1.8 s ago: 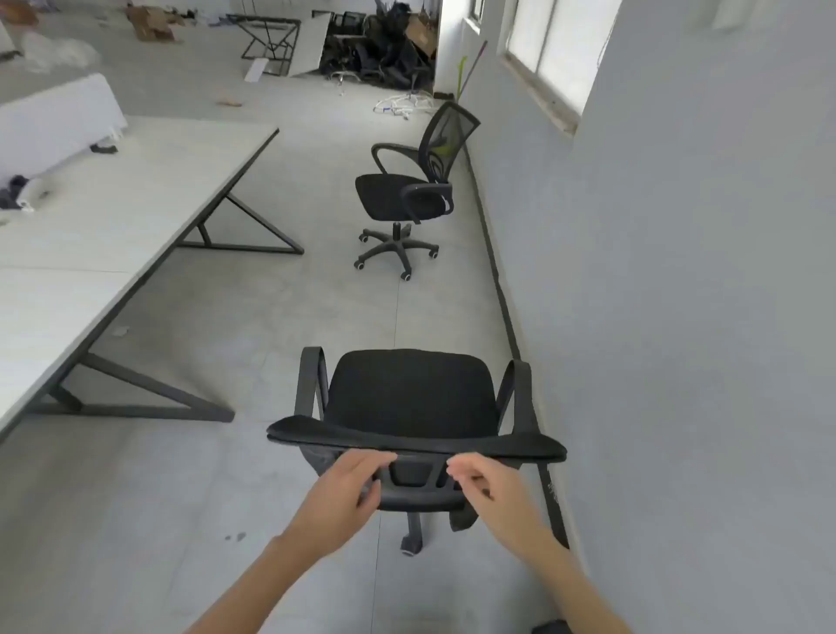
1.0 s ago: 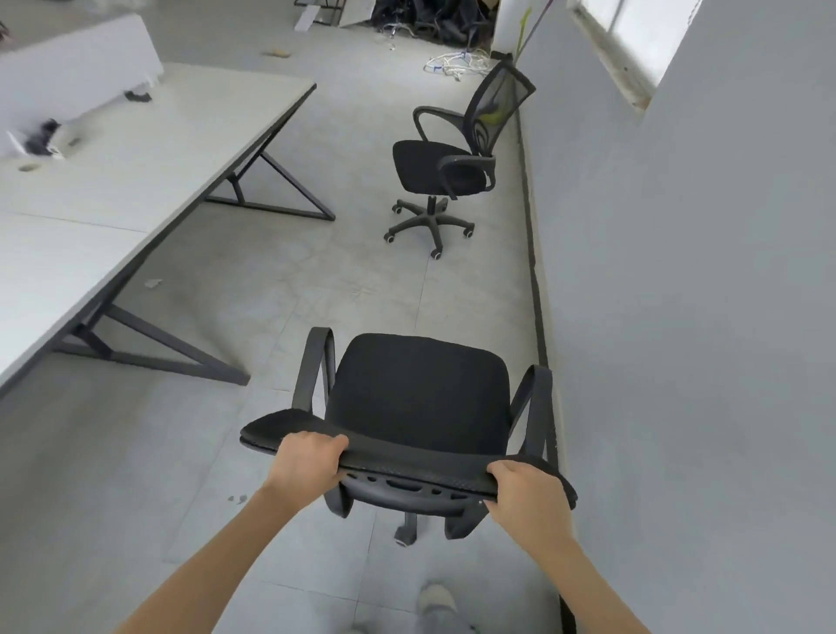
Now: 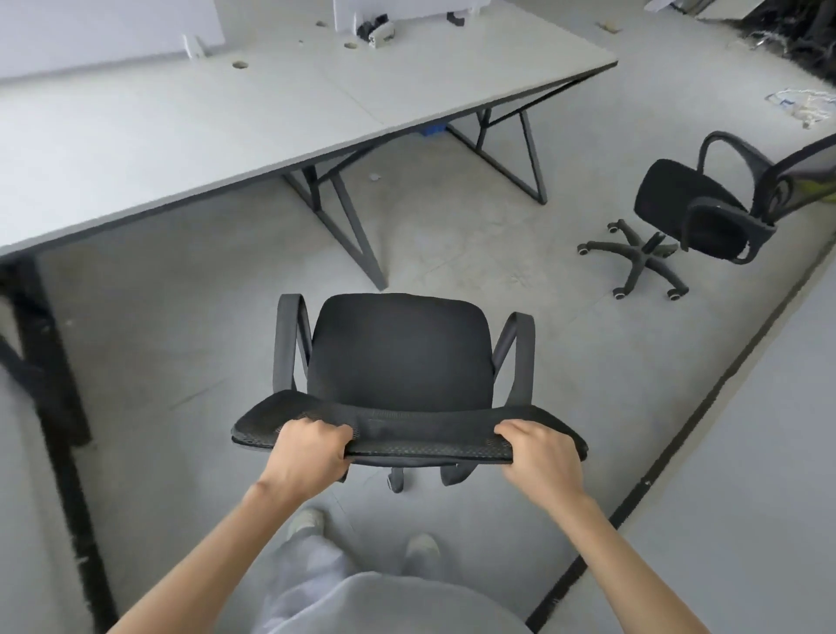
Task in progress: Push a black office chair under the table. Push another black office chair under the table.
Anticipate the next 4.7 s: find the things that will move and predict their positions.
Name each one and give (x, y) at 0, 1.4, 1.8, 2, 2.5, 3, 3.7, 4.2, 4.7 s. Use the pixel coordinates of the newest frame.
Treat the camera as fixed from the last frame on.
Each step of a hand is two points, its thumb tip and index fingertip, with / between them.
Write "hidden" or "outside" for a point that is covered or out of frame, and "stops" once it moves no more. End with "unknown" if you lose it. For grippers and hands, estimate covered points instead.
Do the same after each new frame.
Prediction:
black mesh office chair: (402, 386) (228, 373) (187, 341) (182, 323) (188, 317) (198, 315) (198, 299) stops
left hand: (320, 487)/(327, 460) (127, 453)/(120, 437) outside outside outside outside (55, 285)/(68, 274) (369, 281)/(387, 277) (507, 257)/(528, 255)
right hand: (509, 458)/(503, 449) (299, 369)/(304, 357) (187, 378)/(182, 349) (153, 346)/(146, 321) (129, 307)/(122, 284) (133, 284)/(133, 267) (186, 315)/(202, 294) (395, 421)/(409, 402) (639, 315)/(648, 302)

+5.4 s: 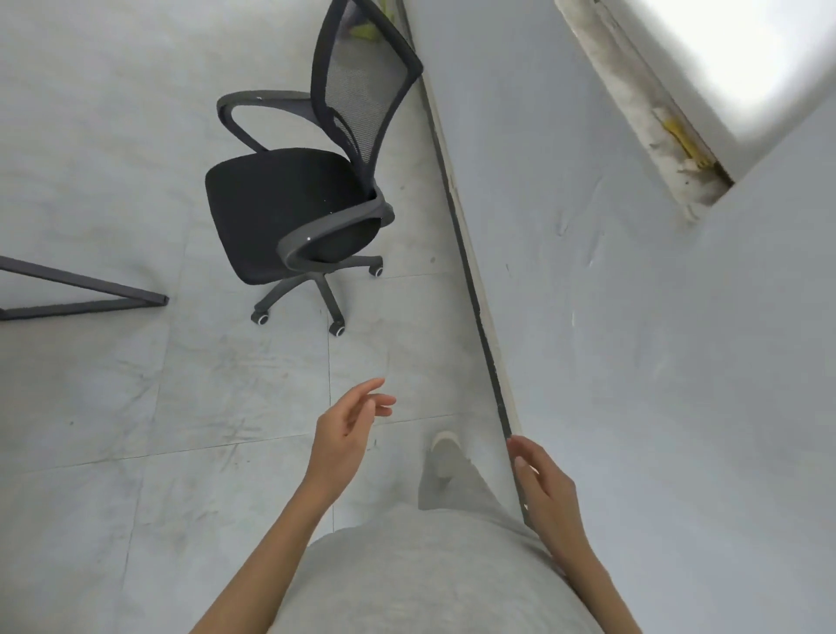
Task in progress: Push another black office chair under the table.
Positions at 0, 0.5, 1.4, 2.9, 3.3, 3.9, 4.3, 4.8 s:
black mesh office chair: (307, 196) (307, 196) (316, 224) (295, 254) (264, 279) (219, 338) (199, 372) (135, 407)
left hand: (368, 402)/(387, 382) (349, 247)/(356, 233) (412, 42)/(384, 38) (303, 187)/(308, 182) (261, 234)/(268, 227) (297, 221)/(291, 216) (281, 233)/(270, 227) (141, 318)/(122, 324)
right hand: (519, 462)/(507, 439) (461, 181)/(448, 175) outside (384, 147)/(373, 133) (343, 183)/(331, 167) (274, 141)/(262, 148) (233, 164)/(221, 170) (150, 233)/(137, 239)

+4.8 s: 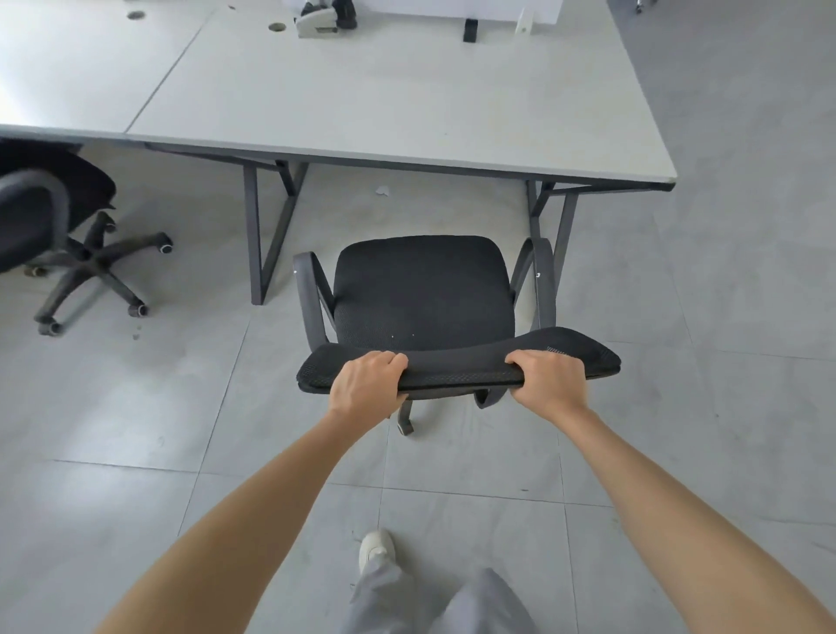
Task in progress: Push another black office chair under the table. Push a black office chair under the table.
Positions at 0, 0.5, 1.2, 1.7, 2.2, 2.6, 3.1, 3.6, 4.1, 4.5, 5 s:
black mesh office chair: (428, 320) (408, 228) (388, 175) (385, 170) (385, 266) (385, 266) (385, 266) (385, 266) (385, 266) (385, 266) hidden
left hand: (402, 385)/(398, 368) (331, 268)/(336, 258) (315, 188)/(327, 180) (315, 179)/(327, 178) (374, 182)/(391, 175) (551, 275)/(566, 278) (701, 250)/(720, 252) outside outside (808, 39)/(820, 30) outside
right hand: (517, 381)/(510, 368) (438, 305)/(444, 288) (413, 224)/(411, 208) (409, 223)/(410, 208) (436, 212)/(448, 202) (544, 389)/(554, 375) outside outside outside outside outside

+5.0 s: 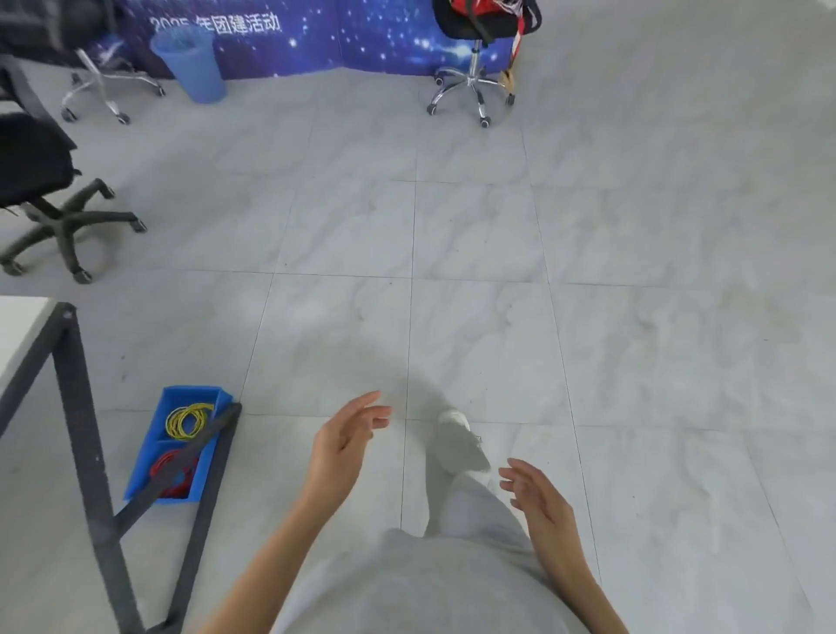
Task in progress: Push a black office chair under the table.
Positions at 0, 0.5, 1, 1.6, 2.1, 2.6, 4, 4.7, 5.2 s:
black mesh office chair: (37, 163) (37, 163) (37, 163) (37, 163) (37, 163) (37, 163) (10, 171) (25, 196) (18, 218)
left hand: (369, 413)/(382, 397) (351, 260)/(359, 243) (309, 54)/(315, 43) (234, 18)/(235, 9) outside outside outside outside outside
right hand: (515, 487)/(504, 469) (443, 166)/(432, 157) (399, 95)/(391, 86) outside outside outside outside outside outside

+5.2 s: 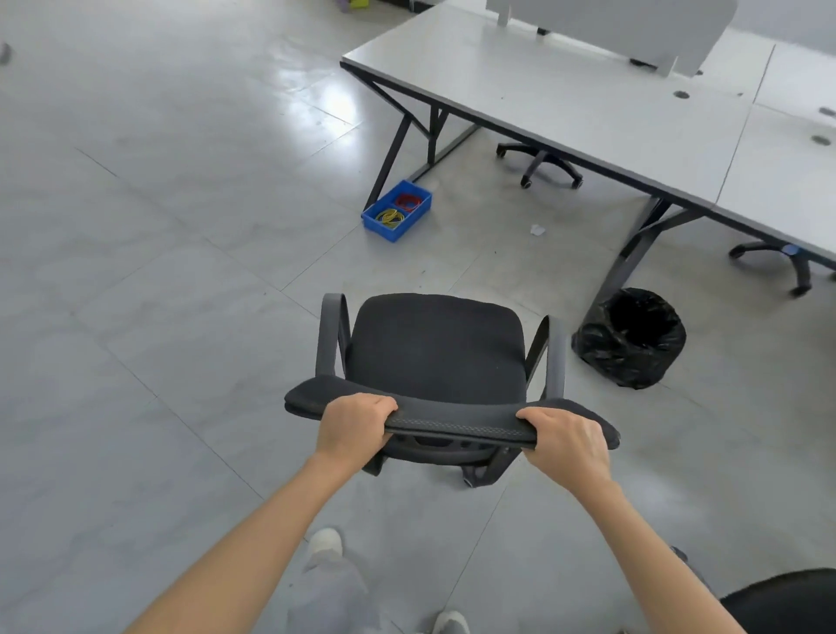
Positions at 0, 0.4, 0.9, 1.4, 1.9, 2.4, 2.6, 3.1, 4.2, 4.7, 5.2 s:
black mesh office chair: (439, 379) (437, 335) (437, 282) (438, 243) (454, 211) (459, 204) (460, 197) (464, 195) (577, 267) stops
left hand: (376, 447)/(385, 428) (385, 337)/(386, 329) (356, 256)/(370, 241) (352, 173)/(367, 162) (378, 125)/(390, 116) (396, 108)/(409, 101) (398, 104)/(412, 97) (403, 102)/(417, 95) (455, 187)/(456, 188) (533, 316)/(534, 330) outside
right hand: (529, 436)/(520, 418) (508, 352)/(499, 339) (473, 279)/(469, 267) (425, 220)/(427, 204) (425, 164)/(429, 151) (438, 147)/(446, 133) (440, 139)/(450, 126) (440, 135)/(449, 124) (372, 241)/(387, 235) (481, 421)/(502, 426) outside

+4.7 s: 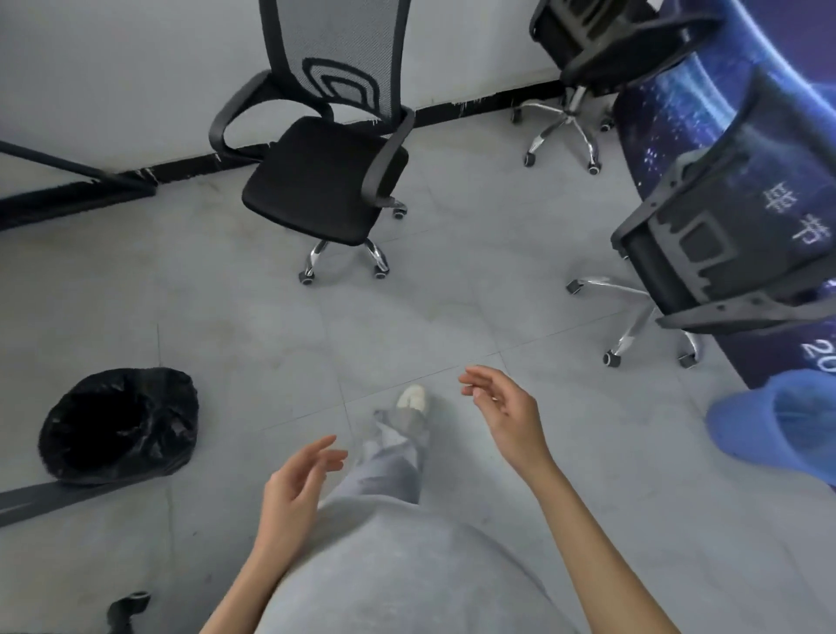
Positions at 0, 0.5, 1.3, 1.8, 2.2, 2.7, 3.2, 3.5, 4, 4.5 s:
black mesh office chair with chrome base: (327, 157) (327, 157) (327, 157) (325, 159) (328, 169) (333, 177) (312, 182) (287, 182) (242, 200) (183, 222)
left hand: (327, 457)/(345, 439) (492, 127)/(510, 117) (484, 3)/outside outside outside outside outside/(363, 4) (325, 8)/(321, 16) (256, 21)/(250, 28) (163, 35)/(159, 43)
right hand: (474, 393)/(462, 374) (570, 246)/(562, 228) outside outside outside outside outside outside outside/(230, 3) (138, 7)/(135, 21)

